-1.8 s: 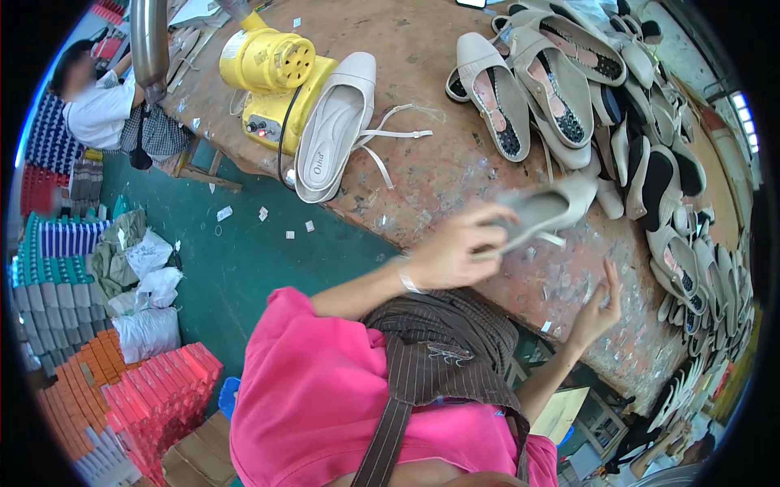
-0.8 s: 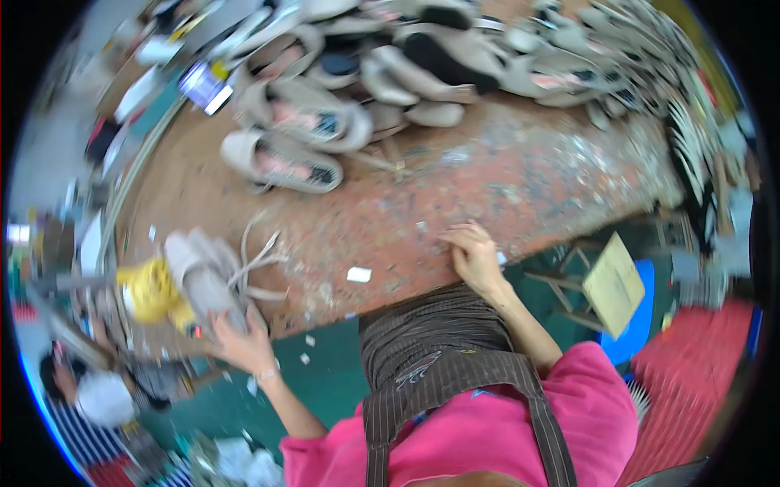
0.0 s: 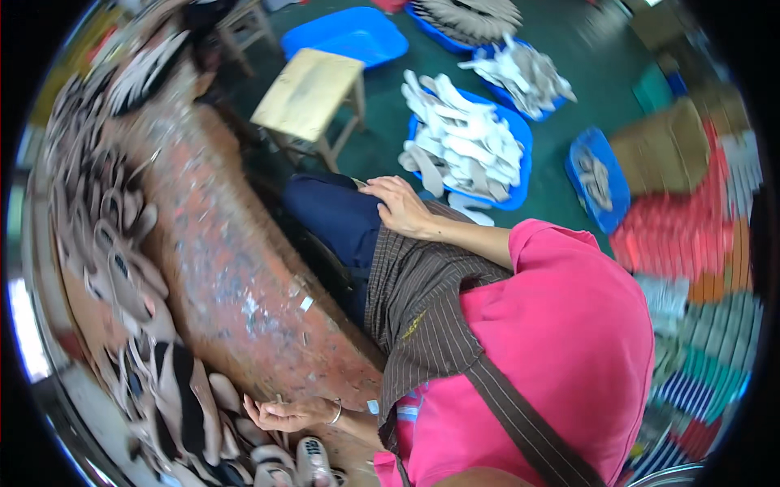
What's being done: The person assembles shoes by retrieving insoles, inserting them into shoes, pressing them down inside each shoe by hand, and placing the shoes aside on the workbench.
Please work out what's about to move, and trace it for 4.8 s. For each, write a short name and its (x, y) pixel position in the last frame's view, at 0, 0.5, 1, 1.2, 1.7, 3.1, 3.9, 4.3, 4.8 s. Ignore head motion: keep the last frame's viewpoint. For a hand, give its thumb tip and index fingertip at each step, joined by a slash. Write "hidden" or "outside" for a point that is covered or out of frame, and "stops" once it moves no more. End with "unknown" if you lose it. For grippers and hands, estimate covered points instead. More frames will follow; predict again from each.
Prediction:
bunch of white and beige insoles: (461, 128) (461, 128) (461, 128) (461, 128) (463, 130) (470, 143) (515, 76) (340, 35) (188, 327)
left hand: (261, 409)/(255, 398) (304, 197)/(305, 199) (342, 116)/(327, 86) (342, 113)/(330, 86) (346, 110)/(332, 81) (346, 113)/(336, 83) (301, 254)/(260, 237) (360, 389)/(332, 416) (379, 395)/(366, 420)
right hand: (383, 207)/(366, 191) (465, 188)/(473, 203) (462, 152)/(473, 123) (459, 133)/(468, 108) (457, 120)/(465, 115) (472, 133)/(475, 125) (536, 85)/(539, 73) outside (158, 290)/(117, 285)

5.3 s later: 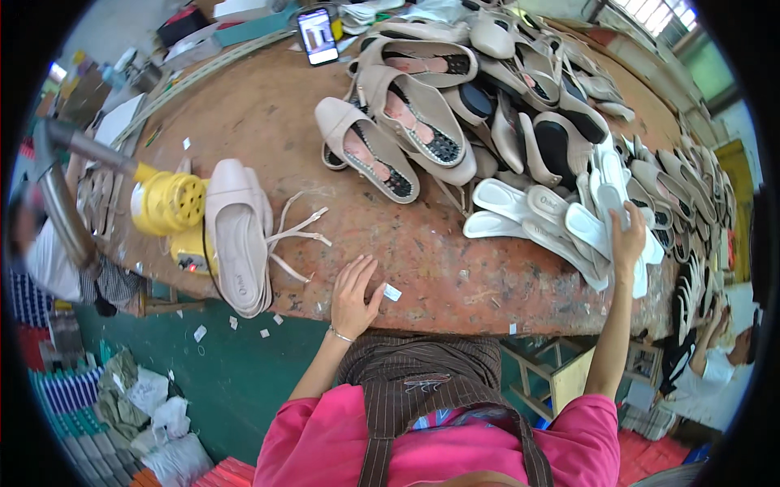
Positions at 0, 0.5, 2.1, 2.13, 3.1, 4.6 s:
beige slingback shoe: (367, 149) (362, 163) (430, 307) (430, 306) (432, 274) (431, 274)
white and beige insole: (613, 195) (619, 312) (437, 309) (438, 309) (441, 312) (429, 275)
left hand: (381, 281)/(372, 257) (351, 191)/(338, 165) (367, 289)/(367, 286) (366, 289)/(367, 285) (433, 368)/(432, 332) (423, 357)/(427, 332)
right hand: (617, 211)/(626, 204) (649, 278)/(640, 258) (396, 320)/(382, 303) (395, 320)/(381, 304) (447, 329)/(444, 316) (426, 288)/(434, 267)

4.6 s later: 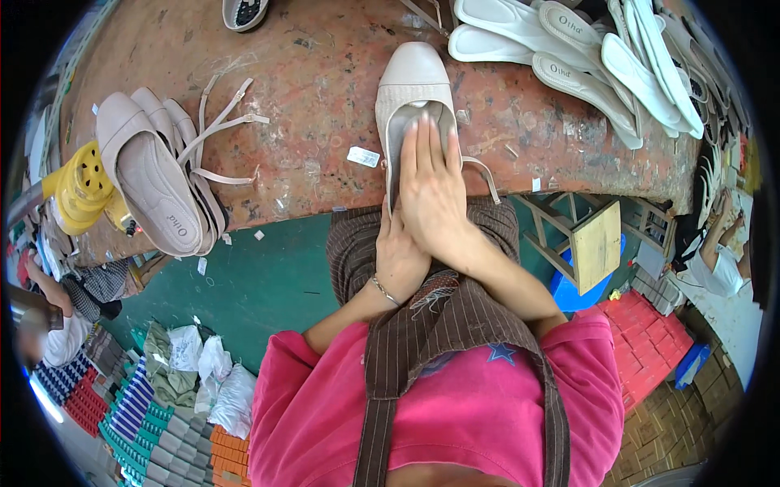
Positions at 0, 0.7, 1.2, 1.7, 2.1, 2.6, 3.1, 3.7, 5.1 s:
beige slingback shoe: (416, 122) (399, 121) (238, 132) (246, 147) stops
white and beige insole: (414, 124) (399, 136) (243, 142) (252, 166) stops
beige slingback shoe: outside outside outside outside (453, 170) (450, 165) (441, 166) (440, 162) (472, 132)
white and beige insole: hidden hidden (649, 41) (712, 130) (640, 173) (452, 172) (445, 171) (444, 169) (473, 193)
left hand: (427, 232)/(426, 198) (431, 187)/(414, 170) (266, 134)/(248, 139) (277, 49)/(273, 29) (390, 137)/(392, 120) (370, 177)/(351, 151) (380, 174)/(357, 154) (373, 169)/(358, 155) (467, 250)/(462, 211)
right hand: (412, 143)/(418, 112) (549, 124)/(539, 105) (639, 37)/(650, 31) (725, 117)/(726, 107) (644, 159)/(651, 112) (409, 185)/(401, 167) (412, 189)/(402, 172) (407, 182)/(396, 166) (477, 222)/(476, 204)

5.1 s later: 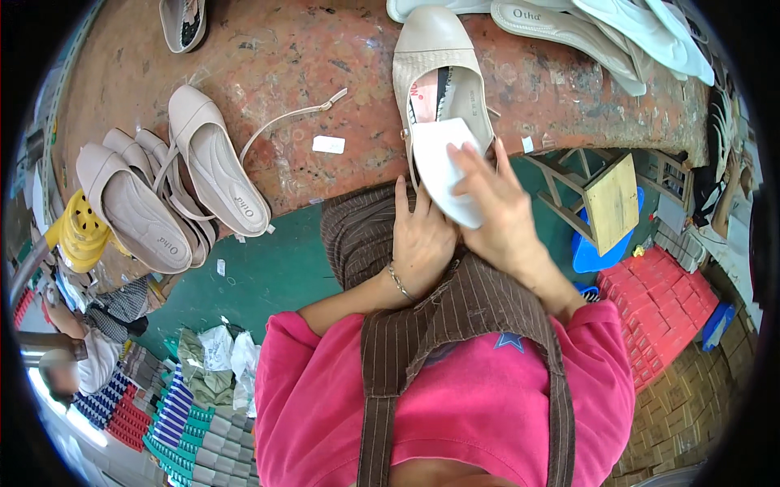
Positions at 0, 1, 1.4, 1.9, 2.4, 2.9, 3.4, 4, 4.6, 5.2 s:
beige slingback shoe: (439, 97) (437, 82) (438, 79) (435, 78) (433, 86) (170, 150) (203, 153) stops
white and beige insole: (448, 164) (440, 81) (439, 79) (437, 93) (434, 107) (178, 167) (213, 173) stops
beige slingback shoe: outside outside outside outside outside outside outside (400, 138) (397, 139) (404, 135)
white and beige insole: hidden (629, 22) (629, 22) (629, 22) (629, 22) (622, 4) (668, 71) (534, 99) (397, 143) (406, 137)
left hand: (461, 223)/(450, 183) (458, 207)/(444, 176) (449, 209)/(441, 180) (448, 209)/(445, 159) (453, 165)/(436, 151) (235, 195)/(227, 206) (293, 10)/outside (434, 177)/(423, 158) (327, 153)/(305, 130) (311, 132)/(311, 138)
right hand: (462, 195)/(455, 176) (423, 108)/(422, 75) (413, 119)/(415, 82) (415, 94)/(418, 81) (497, 102)/(481, 83) (633, 33)/outside (705, 74)/(685, 34) (548, 122)/(534, 73) (368, 158)/(352, 138) (390, 160)/(371, 137)

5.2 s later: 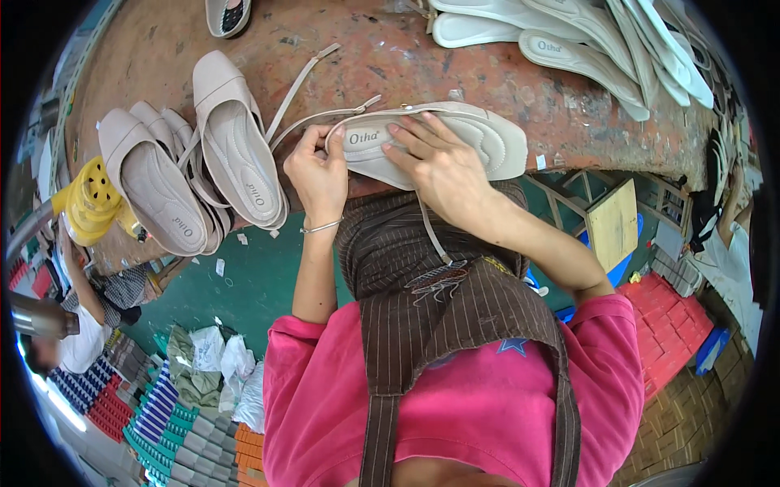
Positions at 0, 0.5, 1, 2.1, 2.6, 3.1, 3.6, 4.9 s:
beige slingback shoe: (429, 144) (463, 114) (460, 102) (458, 97) (215, 130) (195, 136) (204, 143) (204, 143)
white and beige insole: (431, 146) (471, 144) (459, 110) (456, 112) (226, 150) (203, 150) (212, 163) (212, 163)
white and beige insole: (583, 66) (583, 66) (583, 66) (583, 66) (586, 74) (662, 120) (615, 152) (405, 140)
left hand: (339, 133)/(338, 139) (463, 225)/(454, 212) (462, 226)/(458, 188) (469, 182)/(458, 173) (283, 177)/(266, 189) (256, 169)/(230, 178) unknown
right hand: (414, 167)/(397, 144) (487, 158)/(488, 138) (446, 130)/(449, 92) (578, 86)/(581, 57) (599, 84)/(588, 58) (685, 117)/(685, 102) (661, 143)/(636, 98) (372, 166)/(350, 154)

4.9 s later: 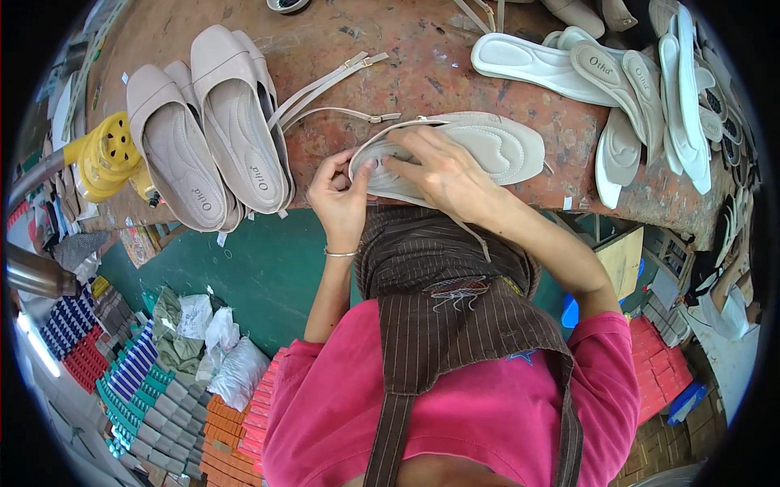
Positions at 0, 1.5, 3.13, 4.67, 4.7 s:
beige slingback shoe: (446, 153) (494, 127) (526, 97) (494, 125) (495, 125)
white and beige insole: (448, 158) (495, 174) hidden hidden hidden
left hand: (368, 161)/(356, 149) (487, 244)/(484, 204) (529, 162)/(520, 151) (475, 232)/(485, 208) (474, 233)/(483, 209)
right hand: (410, 176)/(390, 160) (486, 187)/(480, 144) (461, 110)/(452, 78) (477, 158)/(484, 115) (478, 157)/(483, 113)

